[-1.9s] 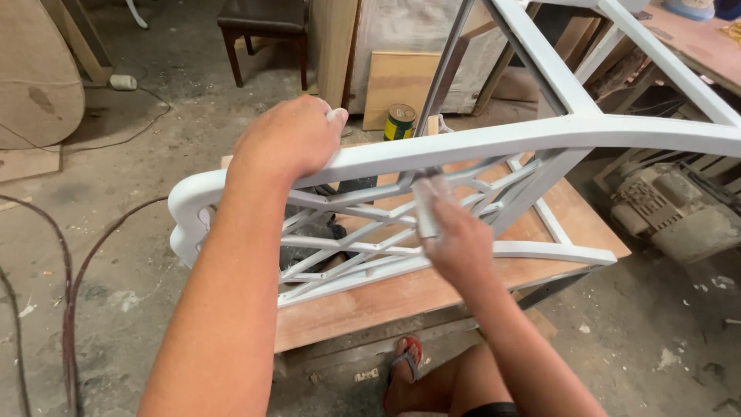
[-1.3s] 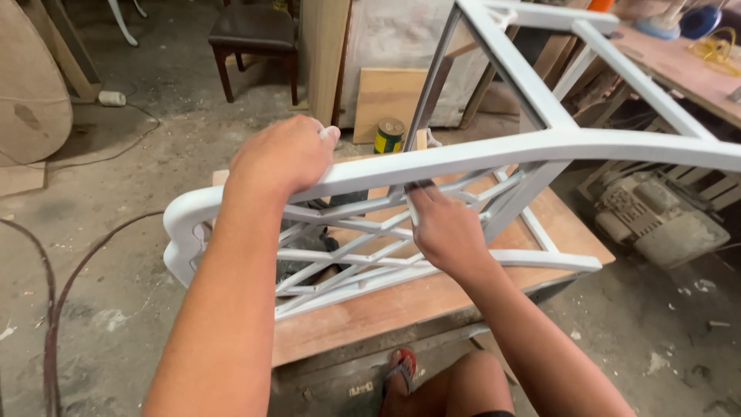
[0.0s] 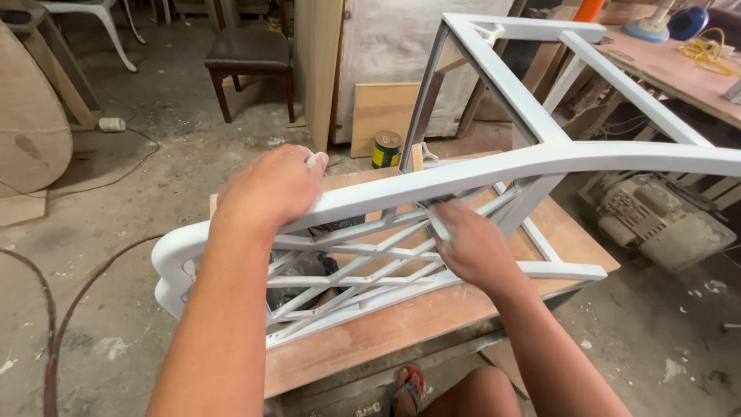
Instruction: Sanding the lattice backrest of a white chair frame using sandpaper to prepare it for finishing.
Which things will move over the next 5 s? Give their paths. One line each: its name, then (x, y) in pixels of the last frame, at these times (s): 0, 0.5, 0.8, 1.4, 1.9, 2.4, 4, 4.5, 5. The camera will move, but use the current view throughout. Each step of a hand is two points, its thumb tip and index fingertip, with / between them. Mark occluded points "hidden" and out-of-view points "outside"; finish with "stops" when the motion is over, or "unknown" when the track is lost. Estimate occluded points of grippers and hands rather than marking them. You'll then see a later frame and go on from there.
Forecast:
folded piece of sandpaper: (435, 217) (405, 227) (400, 228) (484, 194) (487, 194) (423, 228) hidden hidden (301, 402)
right hand: (440, 237)/(433, 215) (411, 247)/(401, 219) (385, 254)/(394, 222) (469, 229)/(469, 214) (466, 229)/(466, 217) (413, 245)/(418, 207) unknown

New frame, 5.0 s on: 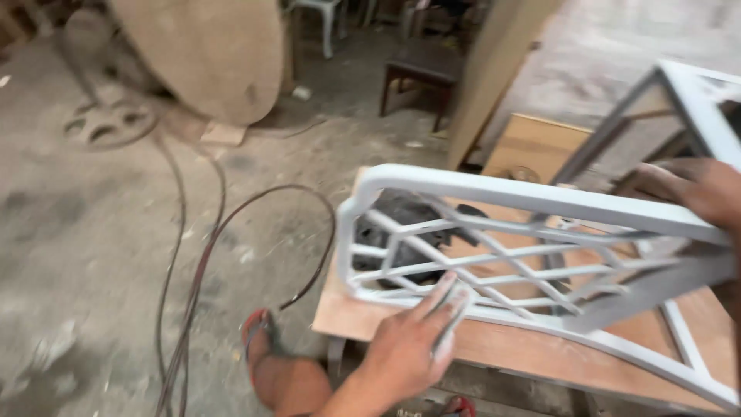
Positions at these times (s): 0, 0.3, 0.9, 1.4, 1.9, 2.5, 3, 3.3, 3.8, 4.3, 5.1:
folded piece of sandpaper: (454, 310) (521, 230) (533, 206) (520, 197) (477, 179) (458, 166) (463, 168) (461, 170) (456, 212) (458, 197) (523, 235)
left hand: (448, 338)/(466, 291) (524, 259)/(531, 214) (545, 231)/(531, 197) (527, 224)/(529, 189) (485, 202)/(494, 179) (478, 188)/(480, 173) (482, 187)/(497, 177) (486, 194)/(495, 177) (463, 234)/(477, 201) (478, 211)/(469, 186) (530, 258)/(535, 225)

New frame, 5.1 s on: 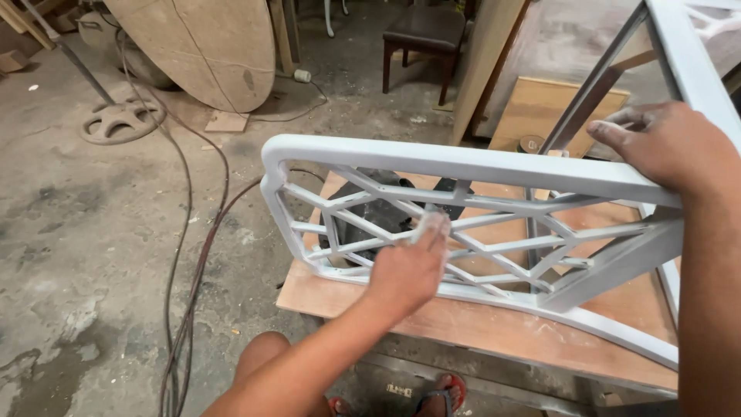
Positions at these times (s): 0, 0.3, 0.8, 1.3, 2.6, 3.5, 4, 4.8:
folded piece of sandpaper: (430, 227) (413, 215) (403, 212) (389, 232) (336, 308) (434, 224) (409, 220) (415, 223)
left hand: (440, 249)/(440, 214) (430, 234)/(432, 209) (415, 237)/(419, 207) (397, 268)/(412, 236) (336, 315)/(343, 313) (360, 196)/(365, 183) (374, 128)/(370, 114) (387, 110)/(356, 141)

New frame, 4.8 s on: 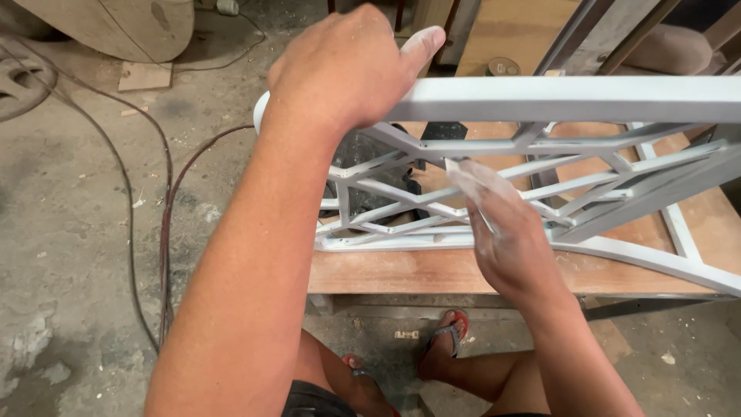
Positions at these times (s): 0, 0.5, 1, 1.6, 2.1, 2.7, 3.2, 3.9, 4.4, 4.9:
folded piece of sandpaper: (465, 182) (460, 177) (465, 180) (532, 215) (501, 188) (463, 184) (460, 218) (443, 193) (446, 212) (454, 194)
left hand: (439, 28)/(382, 81) (439, 31)/(378, 94) (436, 40)/(381, 85) (428, 39)/(377, 92) (424, 37)/(377, 91) (428, 41)/(377, 83) (423, 36)/(376, 95) (420, 40)/(380, 78) (465, 70)/(384, 101) (468, 67)/(385, 100)
right hand: (473, 201)/(452, 170) (464, 195)/(452, 160) (468, 192)/(449, 163) (511, 198)/(520, 200) (477, 199)/(486, 161) (448, 185)/(449, 160) (444, 234)/(443, 196) (425, 217)/(424, 195) (424, 236)/(427, 201) (446, 227)/(449, 184)

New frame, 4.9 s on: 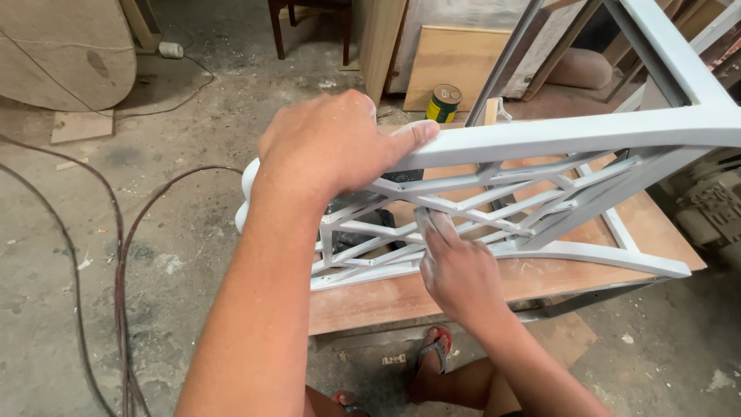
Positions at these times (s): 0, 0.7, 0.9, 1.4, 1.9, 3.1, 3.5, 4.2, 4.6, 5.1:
folded piece of sandpaper: (428, 224) (431, 224) (422, 217) (413, 218) (420, 245) (423, 222) (423, 217) (515, 292) (458, 313) (421, 231)
left hand: (437, 126)/(362, 154) (436, 131)/(366, 151) (434, 131)/(364, 158) (437, 129)/(368, 146) (439, 128)/(371, 160) (435, 128)/(367, 146) (436, 127)/(368, 151) (451, 262)/(435, 230) (463, 333)/(470, 282) (445, 262)/(420, 219)
right hand: (425, 255)/(422, 215) (428, 250)/(416, 212) (422, 239)/(412, 206) (413, 247)/(407, 216) (419, 275)/(405, 235) (426, 256)/(413, 216) (422, 250)/(406, 214) (508, 306)/(492, 301) (556, 274)/(551, 240) (581, 68)/(585, 101)

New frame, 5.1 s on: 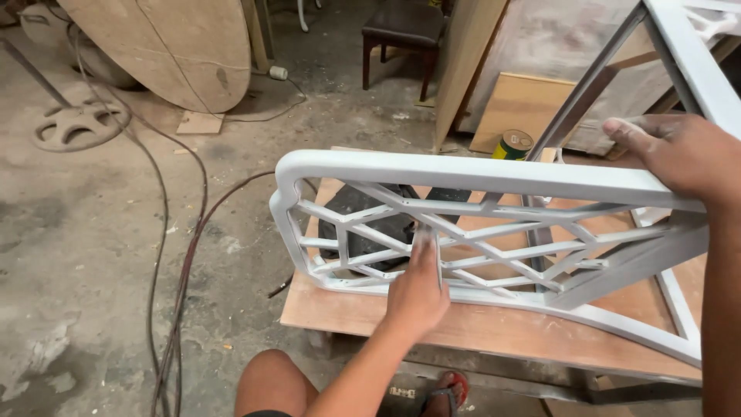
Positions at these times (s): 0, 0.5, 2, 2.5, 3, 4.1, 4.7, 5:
folded piece of sandpaper: (427, 246) (444, 249) (394, 238) (428, 234) (425, 239) (390, 238) (383, 233) (384, 267)
left hand: (443, 279)/(430, 235) (466, 285)/(449, 238) (409, 263)/(409, 220) (440, 260)/(440, 223) (441, 263)/(423, 225) (387, 274)/(403, 232) (379, 265)/(393, 231) (385, 296)/(395, 261)
right hand: (609, 119)/(617, 154) (609, 124)/(622, 131) unknown

